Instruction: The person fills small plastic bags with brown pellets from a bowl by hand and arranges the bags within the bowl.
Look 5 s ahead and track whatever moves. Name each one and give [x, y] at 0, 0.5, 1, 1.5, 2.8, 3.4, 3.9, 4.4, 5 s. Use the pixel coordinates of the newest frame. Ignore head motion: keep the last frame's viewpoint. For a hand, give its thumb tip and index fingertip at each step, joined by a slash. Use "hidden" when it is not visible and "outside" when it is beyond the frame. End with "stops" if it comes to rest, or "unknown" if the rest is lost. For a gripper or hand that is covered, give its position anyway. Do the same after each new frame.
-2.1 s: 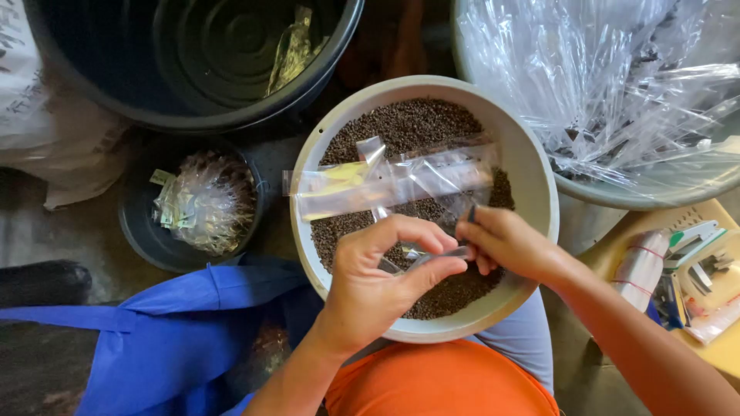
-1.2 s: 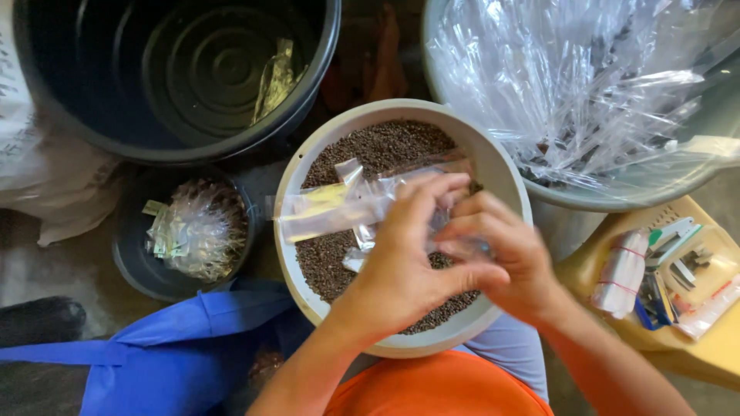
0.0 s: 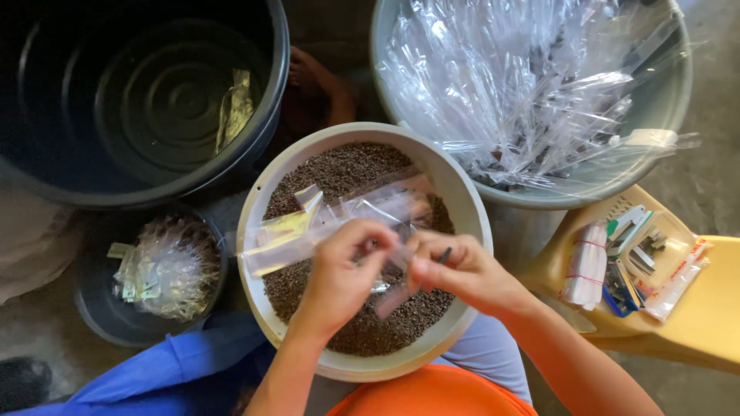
small dark blue measuring scoop: [443, 257] [459, 231] [471, 210] [424, 228] [459, 239] [452, 215] [453, 243] [441, 233] [428, 222]
small clear plastic bag: [397, 275] [500, 166] hidden hidden hidden hidden hidden hidden hidden
small clear plastic bag: hidden hidden [413, 211] [323, 301] [375, 205] [406, 233] [417, 262] [457, 144] hidden
left hand: [395, 250]/[397, 244] [340, 120]/[339, 109] [416, 186]/[417, 185] [394, 303]/[310, 276] [364, 218]/[359, 208] [391, 223]/[399, 224] [430, 287]/[415, 258] [379, 206]/[377, 183] [397, 223]/[400, 215]
right hand: [412, 269]/[424, 288] [487, 183]/[486, 194] [480, 187]/[467, 182] [421, 250]/[422, 247] [458, 249]/[448, 246] [418, 215]/[425, 214] [419, 244]/[414, 211] [513, 162]/[513, 161] [427, 219]/[409, 184]

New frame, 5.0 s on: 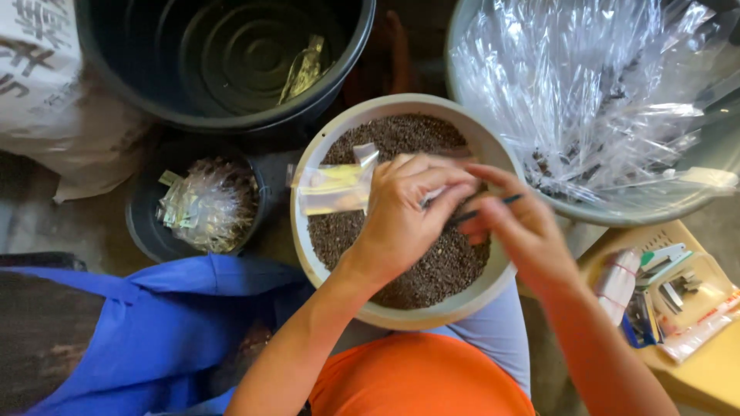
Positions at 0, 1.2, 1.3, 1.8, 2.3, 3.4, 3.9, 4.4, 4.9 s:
small dark blue measuring scoop: [483, 209] hidden hidden [465, 285] hidden hidden hidden hidden [580, 207]
round pale bowl of brown pellets: [408, 213] [408, 213] [408, 213] [408, 213] [408, 213] [429, 232] [437, 201] [435, 226] [418, 241]
small clear plastic bag: [445, 195] [485, 178] [462, 211] [427, 241] [446, 210] hidden hidden hidden hidden
left hand: [469, 192]/[474, 186] [497, 199]/[474, 168] [499, 228]/[494, 189] [436, 184]/[439, 167] [453, 203]/[456, 188] [394, 153]/[380, 135] [392, 153]/[382, 135] [411, 147]/[406, 117] [476, 218]/[477, 215]
right hand: [484, 205]/[473, 170] [444, 246]/[440, 233] [467, 234]/[462, 200] [462, 276]/[434, 269] [442, 237]/[448, 227] [513, 163]/[547, 145] [487, 147]/[509, 125] [524, 145]/[533, 136] [559, 199]/[546, 202]

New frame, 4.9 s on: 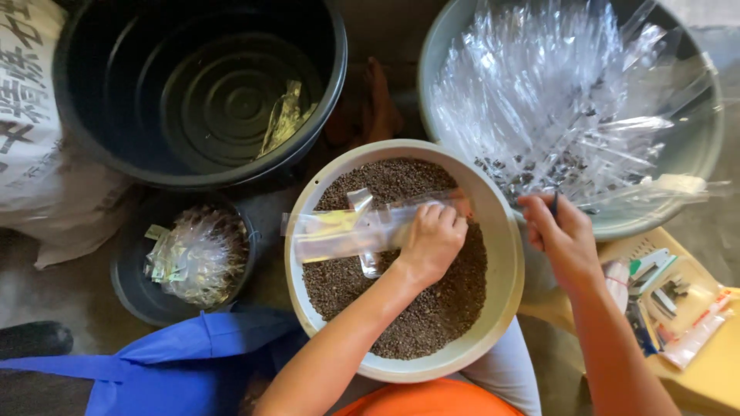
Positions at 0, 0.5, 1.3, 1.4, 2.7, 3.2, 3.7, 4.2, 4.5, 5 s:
small dark blue measuring scoop: [554, 205] [466, 238] [494, 218] [495, 224] [461, 217] [474, 226] [484, 225] [493, 225] [489, 225] [482, 224]
small clear plastic bag: hidden [447, 221] [454, 279] [464, 279] [440, 235] [430, 242] [540, 161] hidden hidden hidden
small clear plastic bag: hidden hidden hidden hidden hidden hidden hidden [449, 222] [440, 251] [422, 310]
left hand: [458, 225]/[459, 221] [442, 219]/[448, 208] [463, 288]/[448, 271] [471, 272]/[454, 238] [441, 229]/[450, 230] [431, 251]/[438, 239] [434, 149]/[433, 159] [451, 218]/[451, 210] [452, 297]/[416, 276] [458, 288]/[440, 263]
right hand: [534, 199]/[522, 203] [468, 235]/[460, 202] [496, 201]/[485, 220] [500, 218]/[491, 223] [445, 217]/[455, 210] [450, 230]/[447, 236] [534, 176]/[531, 182] [500, 209]/[482, 204] [438, 256]/[428, 242] [487, 207]/[475, 225]

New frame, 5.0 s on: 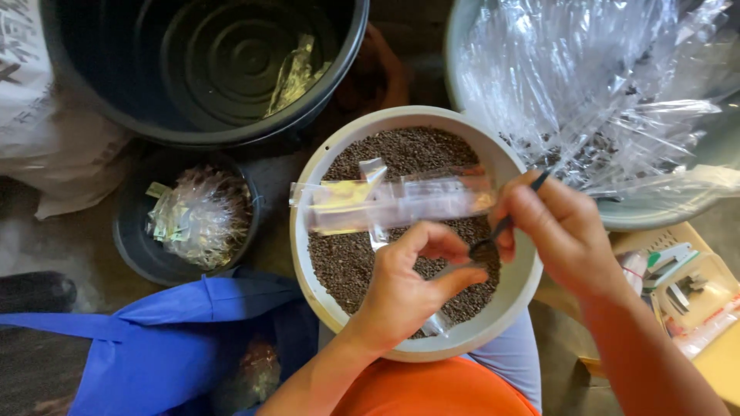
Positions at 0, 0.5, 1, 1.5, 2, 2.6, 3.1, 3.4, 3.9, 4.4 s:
small dark blue measuring scoop: [510, 216] [493, 259] [477, 302] [465, 235] hidden hidden hidden hidden [526, 219] hidden
small clear plastic bag: [439, 303] [451, 231] [432, 246] [440, 225] [451, 234] [577, 142] hidden hidden hidden hidden
small clear plastic bag: hidden hidden hidden hidden hidden hidden hidden [417, 283] [472, 246] [485, 231]
left hand: [480, 282]/[463, 255] [499, 233]/[493, 208] [422, 195]/[437, 183] [437, 206]/[443, 193] [462, 206]/[466, 213] [475, 215]/[490, 202] [484, 219]/[501, 205] [455, 306]/[400, 266] [486, 272]/[469, 232] [515, 282]/[494, 194]
right hand: [518, 198]/[502, 216] [453, 260]/[457, 245] [451, 300]/[441, 295] [443, 243]/[440, 243] [462, 223]/[455, 214] [579, 171]/[586, 168] [468, 226]/[459, 213] [443, 258]/[434, 247] [524, 216]/[507, 225] [466, 246]/[469, 233]

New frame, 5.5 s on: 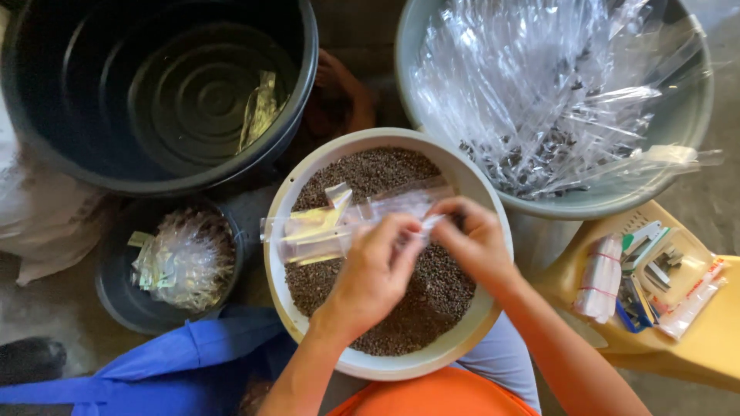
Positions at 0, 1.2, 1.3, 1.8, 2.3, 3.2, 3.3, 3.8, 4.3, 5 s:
small dark blue measuring scoop: hidden hidden hidden [553, 140] [510, 208] [460, 238] [497, 198] [480, 206] [466, 212] hidden
small clear plastic bag: [425, 229] [392, 185] [390, 177] [534, 113] hidden hidden hidden hidden hidden hidden
small clear plastic bag: hidden hidden hidden hidden [440, 213] [424, 277] [421, 243] [428, 257] [418, 299] [420, 240]
left hand: [420, 245]/[423, 234] [353, 133]/[361, 141] [350, 123]/[358, 133] [452, 181]/[457, 187] [437, 202]/[441, 195] [447, 288]/[424, 246] [442, 261]/[427, 233] [433, 281]/[408, 265] [423, 296]/[400, 285] [458, 298]/[433, 216]
right hand: [431, 225]/[432, 216] [455, 240]/[445, 247] [455, 236]/[448, 241] [541, 131]/[541, 133] [524, 183]/[505, 184] [455, 235]/[451, 242] [526, 185]/[503, 199] [411, 257]/[405, 258] [475, 189]/[462, 205] [430, 258]/[423, 255]

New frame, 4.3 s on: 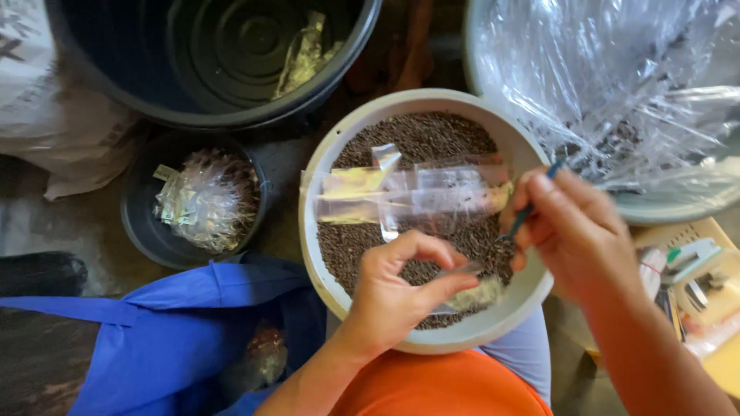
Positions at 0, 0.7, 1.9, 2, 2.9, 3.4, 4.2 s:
small dark blue measuring scoop: [528, 207] hidden hidden hidden [605, 197] hidden hidden
small clear plastic bag: [465, 291] [479, 230] [466, 267] [465, 234] hidden hidden hidden
small clear plastic bag: hidden hidden hidden hidden hidden [500, 307] [447, 233]
left hand: [470, 289]/[447, 274] [525, 301]/[502, 207] [450, 249]/[455, 246] [482, 279]/[477, 230] [504, 204]/[511, 192] [480, 324]/[447, 300] [493, 237]/[476, 198]
right hand: [545, 184]/[524, 198] [479, 249]/[474, 246] [479, 249]/[468, 255] [488, 224]/[489, 202] [626, 175]/[591, 184] [441, 246]/[434, 230] [462, 262]/[457, 249]

